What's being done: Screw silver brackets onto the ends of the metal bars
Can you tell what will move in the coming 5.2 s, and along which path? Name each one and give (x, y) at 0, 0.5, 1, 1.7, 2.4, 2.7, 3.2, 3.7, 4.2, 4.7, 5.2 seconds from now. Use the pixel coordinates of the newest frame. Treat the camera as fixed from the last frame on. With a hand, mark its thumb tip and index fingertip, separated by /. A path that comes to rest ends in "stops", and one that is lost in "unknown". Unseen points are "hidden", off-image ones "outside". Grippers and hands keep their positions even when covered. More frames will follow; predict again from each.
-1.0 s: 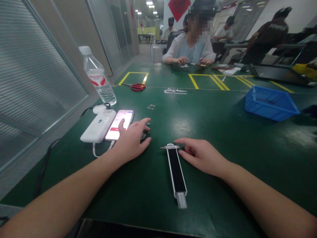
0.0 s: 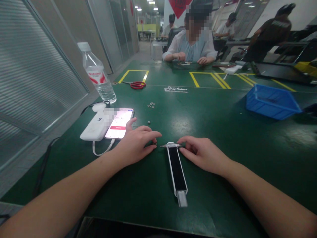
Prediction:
small metal washer: (155, 144) (158, 146) (160, 146) (161, 145) (162, 146) (163, 146) (164, 147) (165, 147) hidden hidden hidden
left hand: (153, 144)/(161, 138) (155, 147)/(165, 139) (156, 146)/(163, 139) (157, 145)/(163, 140) (159, 147)/(164, 141) (159, 147)/(164, 141) (161, 148)/(166, 142) (162, 148)/(168, 143) (159, 150)/(163, 130) (146, 136)/(154, 123) (157, 142)/(162, 137)

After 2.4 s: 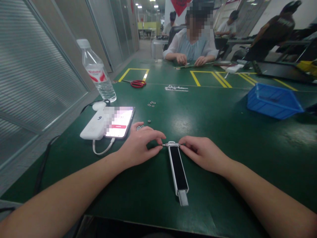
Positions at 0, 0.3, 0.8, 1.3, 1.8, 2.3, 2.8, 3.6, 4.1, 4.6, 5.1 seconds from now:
small metal washer: hidden hidden hidden hidden hidden hidden (161, 141) (174, 156) (177, 156) (179, 147) (181, 145)
left hand: (159, 146)/(164, 140) (160, 147)/(165, 141) (161, 147)/(167, 141) (163, 147)/(168, 142) (159, 149)/(164, 129) (146, 135)/(154, 122) (157, 141)/(163, 136) (173, 158)/(174, 148) (172, 158)/(176, 153) (166, 152)/(172, 149) (161, 148)/(164, 146)
right hand: (181, 147)/(178, 149) (181, 147)/(178, 149) (181, 148)/(178, 149) (180, 147)/(178, 149) (181, 148)/(177, 148) (181, 149)/(177, 146) (183, 147)/(179, 142) (178, 161)/(173, 158) (180, 157)/(175, 155) (182, 151)/(176, 148) (183, 147)/(179, 144)

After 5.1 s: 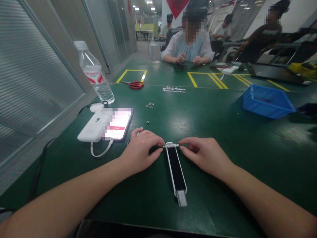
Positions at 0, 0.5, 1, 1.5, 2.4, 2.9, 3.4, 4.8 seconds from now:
silver hinge bracket: (138, 132) (138, 132) (138, 132) (138, 132) (138, 132) (138, 132) (139, 133) (150, 141)
left hand: (160, 149)/(163, 147) (159, 148)/(163, 148) (159, 148)/(163, 148) (159, 148)/(163, 148) (160, 149)/(164, 148) (144, 131)/(147, 122) (138, 134)/(142, 128) (151, 142)/(154, 140)

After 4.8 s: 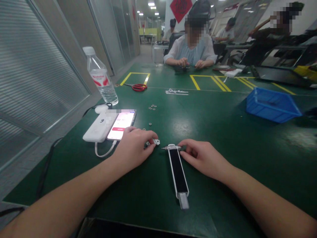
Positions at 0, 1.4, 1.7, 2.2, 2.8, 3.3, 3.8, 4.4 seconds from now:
silver hinge bracket: (154, 142) (156, 148) (156, 149) (157, 150) stops
left hand: (153, 144)/(157, 141) (160, 152)/(164, 147) (161, 154)/(164, 149) stops

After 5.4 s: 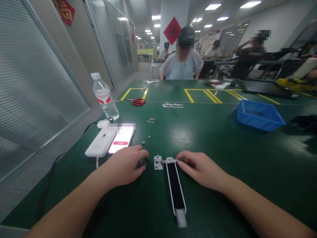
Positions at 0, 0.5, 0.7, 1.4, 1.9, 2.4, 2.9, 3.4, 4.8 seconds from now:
silver hinge bracket: (142, 163) (143, 165) (150, 156) (177, 166) (191, 157) (185, 158) (182, 159) (181, 161) (180, 161)
left hand: (144, 167)/(148, 161) (138, 160)/(149, 159) (146, 153)/(152, 151) (173, 169)/(173, 169) (158, 163)/(162, 161) (159, 165)/(163, 164) (159, 164)/(165, 163) (160, 164)/(167, 162) (160, 163)/(168, 161)
right hand: (178, 163)/(176, 164) (180, 161)/(177, 159) (182, 157)/(178, 155) (179, 167)/(176, 162) (191, 155)/(186, 152) (186, 156)/(180, 154) (183, 156)/(181, 151) (182, 158)/(178, 157) (181, 162)/(180, 166)

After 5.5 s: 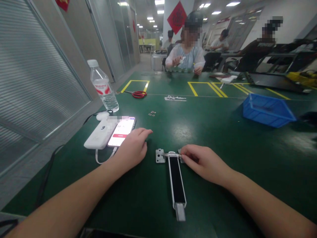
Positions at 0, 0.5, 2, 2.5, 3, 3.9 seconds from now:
left hand: (145, 142)/(153, 134) (148, 145)/(154, 143) (159, 157)/(165, 156) (161, 157)/(162, 157) stops

